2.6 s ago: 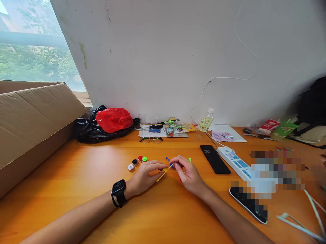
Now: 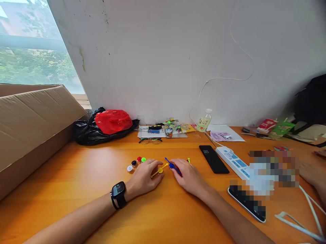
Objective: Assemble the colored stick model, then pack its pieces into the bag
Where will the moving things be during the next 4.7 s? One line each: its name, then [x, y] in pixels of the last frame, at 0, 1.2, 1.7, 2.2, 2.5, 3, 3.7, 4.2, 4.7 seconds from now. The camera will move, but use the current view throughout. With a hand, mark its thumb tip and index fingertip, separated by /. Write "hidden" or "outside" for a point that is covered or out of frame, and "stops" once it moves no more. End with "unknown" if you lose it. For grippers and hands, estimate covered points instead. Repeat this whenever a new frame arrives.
yellow arrow spinner: [160, 169] [167, 160] stops
green round base: [144, 160] hidden [145, 160] [163, 177] [164, 182] [163, 176] [162, 171] stops
green arrow stick: hidden hidden [191, 172] [191, 171] [189, 166] [183, 158] [184, 153] [180, 155] [168, 169]
left hand: [162, 173]/[163, 169] [154, 173]/[161, 152] [144, 160]/[144, 163] [166, 182]/[168, 179] [169, 189]/[167, 182] [170, 181]/[169, 179] [169, 176]/[171, 171] [169, 177]/[170, 172] [170, 181]/[170, 173]
right hand: [174, 168]/[168, 163] [180, 159]/[176, 157] [187, 154]/[187, 157] [190, 163]/[193, 166] [192, 161]/[194, 163] [182, 154]/[179, 154] [182, 153]/[176, 154] [177, 157]/[175, 165] [169, 168]/[167, 171]

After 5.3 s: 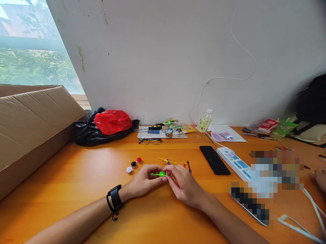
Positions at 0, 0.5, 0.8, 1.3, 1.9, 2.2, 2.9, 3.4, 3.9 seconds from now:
green round base: [162, 174] [162, 173] [162, 173] [162, 176] [161, 169] [159, 166] [157, 163] [156, 162] [155, 160]
green arrow stick: [161, 175] [161, 176] [161, 175] [161, 173] [161, 170] [160, 166] [157, 163] [156, 162] [155, 160]
left hand: [171, 178]/[172, 176] [167, 177]/[171, 173] [166, 176]/[168, 172] [165, 177]/[169, 175] [163, 171]/[164, 169] [160, 168]/[160, 171] [159, 165]/[156, 170] [159, 164]/[156, 170] [160, 163]/[159, 157]
right hand: [169, 177]/[164, 174] [171, 175]/[163, 172] [170, 174]/[164, 172] [169, 175]/[168, 178] [171, 169]/[167, 169] [172, 166]/[169, 157] [185, 155]/[186, 176] [184, 154]/[184, 171] [181, 156]/[181, 172]

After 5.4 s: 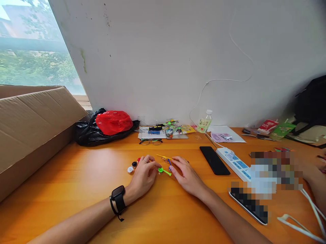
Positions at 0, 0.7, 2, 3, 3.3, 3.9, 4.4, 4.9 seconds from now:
left hand: [155, 168]/[160, 171] [158, 171]/[160, 172] [159, 171]/[160, 175] [158, 170]/[158, 175] [159, 170]/[160, 175] [161, 171]/[162, 175] [162, 171]/[166, 169] [159, 170]/[168, 168]
right hand: [171, 167]/[168, 163] [170, 172]/[167, 168] [172, 166]/[168, 167] [175, 164]/[172, 171] [176, 162]/[175, 167] [178, 164]/[171, 158] [176, 166]/[171, 158] [174, 167]/[169, 159]

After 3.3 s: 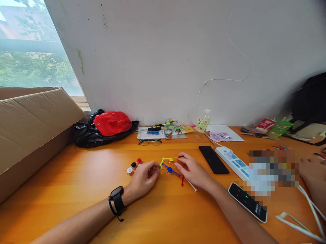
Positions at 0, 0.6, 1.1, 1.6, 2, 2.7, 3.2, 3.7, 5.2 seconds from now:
red arrow stick: [183, 178] [183, 178] [183, 178] [183, 178] [183, 178] [183, 178] [183, 178] [183, 178] [188, 171]
left hand: [158, 170]/[159, 175] [161, 171]/[162, 175] [161, 171]/[165, 169] [159, 170]/[167, 168] [158, 171]/[167, 167] [158, 168]/[160, 170] [158, 167]/[160, 171] [158, 167]/[159, 169] [139, 160]/[139, 162]
right hand: [176, 162]/[174, 166] [178, 164]/[171, 157] [175, 165]/[170, 158] [174, 166]/[169, 158] [178, 160]/[174, 156] [176, 163]/[171, 165] [176, 163]/[172, 167] [174, 165]/[176, 172] [190, 171]/[188, 172]

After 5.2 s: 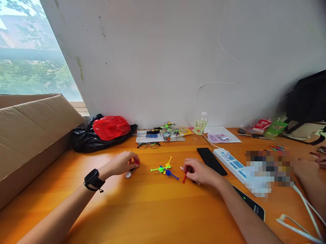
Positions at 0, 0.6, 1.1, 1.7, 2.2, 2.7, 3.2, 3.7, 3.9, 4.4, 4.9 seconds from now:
red round base: [137, 163] [160, 187] [164, 190] [159, 188] [159, 188] [159, 188] [158, 188] [159, 188] [159, 188] hidden hidden
red arrow stick: [185, 174] [187, 172] [185, 169] [171, 168] [158, 185] [157, 186] [157, 187] [158, 189] hidden hidden hidden
left hand: [138, 165]/[137, 166] [159, 185]/[162, 183] [160, 205]/[171, 196] [152, 186]/[152, 182] [150, 181]/[143, 193] [153, 185]/[156, 188] [153, 187]/[158, 192] [157, 190]/[162, 192] [157, 189]/[160, 195] stops
right hand: [189, 174]/[186, 175] [190, 172]/[189, 173] [189, 169]/[189, 171] [176, 165]/[173, 169] [162, 186]/[160, 187] [163, 185]/[159, 188] [165, 187]/[162, 191] [165, 188]/[164, 193] stops

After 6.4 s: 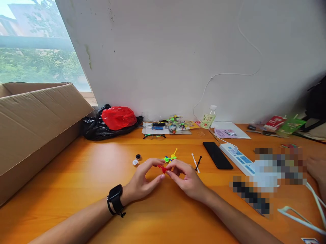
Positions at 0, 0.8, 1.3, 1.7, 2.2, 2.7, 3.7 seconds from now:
red round base: [164, 169] [159, 163] [159, 163] [158, 162] [159, 164] [157, 162] [162, 164]
red arrow stick: [164, 168] [159, 163] [159, 163] [158, 162] [159, 164] [157, 162] [163, 166]
left hand: [163, 175]/[164, 165] [158, 166]/[157, 169] [158, 165]/[157, 168] [158, 166]/[155, 166] [159, 167]/[158, 167] [157, 165]/[156, 163] [160, 167]/[162, 164]
right hand: [167, 171]/[166, 172] [176, 158]/[171, 166] [190, 150]/[196, 177] [185, 153]/[178, 173] [180, 160]/[165, 166] [180, 158]/[180, 175] [173, 166]/[168, 153]

